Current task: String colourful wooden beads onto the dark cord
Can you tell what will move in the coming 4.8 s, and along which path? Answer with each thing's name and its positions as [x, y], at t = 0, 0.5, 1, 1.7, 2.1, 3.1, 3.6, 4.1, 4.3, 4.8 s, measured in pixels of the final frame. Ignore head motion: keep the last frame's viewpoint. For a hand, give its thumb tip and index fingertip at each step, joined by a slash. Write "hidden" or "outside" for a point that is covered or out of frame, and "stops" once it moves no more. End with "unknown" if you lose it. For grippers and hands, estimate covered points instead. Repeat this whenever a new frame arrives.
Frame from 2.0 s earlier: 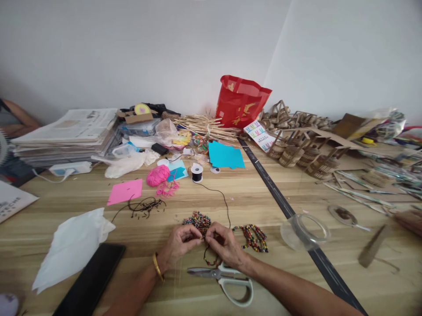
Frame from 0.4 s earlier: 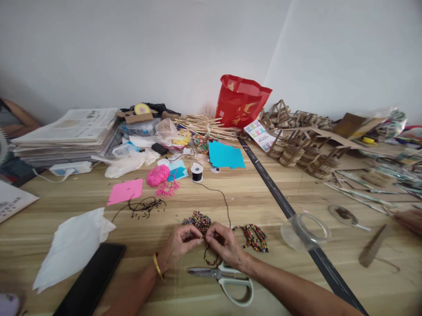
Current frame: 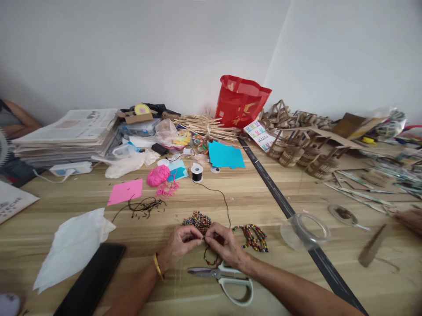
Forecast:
left hand: [204, 243]/[202, 241] [202, 242]/[202, 241] [203, 243]/[201, 241] [204, 244]/[200, 242] [203, 241]/[201, 244] [202, 239]/[201, 242] [196, 234]/[196, 239] [190, 240]/[192, 244] [190, 241]/[191, 245] [197, 238]/[197, 240]

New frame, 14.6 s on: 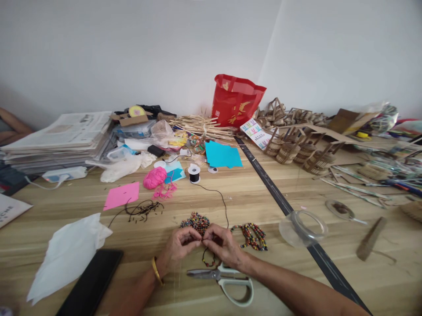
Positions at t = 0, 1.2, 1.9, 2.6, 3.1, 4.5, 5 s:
dark cord with strung beads: [210, 264] [210, 265] [210, 265] [208, 263] [208, 263] [204, 264] [201, 262]
left hand: [204, 245]/[200, 242] [203, 245]/[200, 243] [202, 243]/[200, 245] [199, 238]/[196, 241] [199, 239]/[196, 241] [201, 244]/[200, 247] [183, 224]/[184, 229]
right hand: [203, 242]/[205, 244] [204, 243]/[205, 245] [202, 245]/[203, 244] [206, 237]/[208, 246] [202, 244]/[204, 246] [199, 244]/[204, 247] [211, 241]/[216, 243]

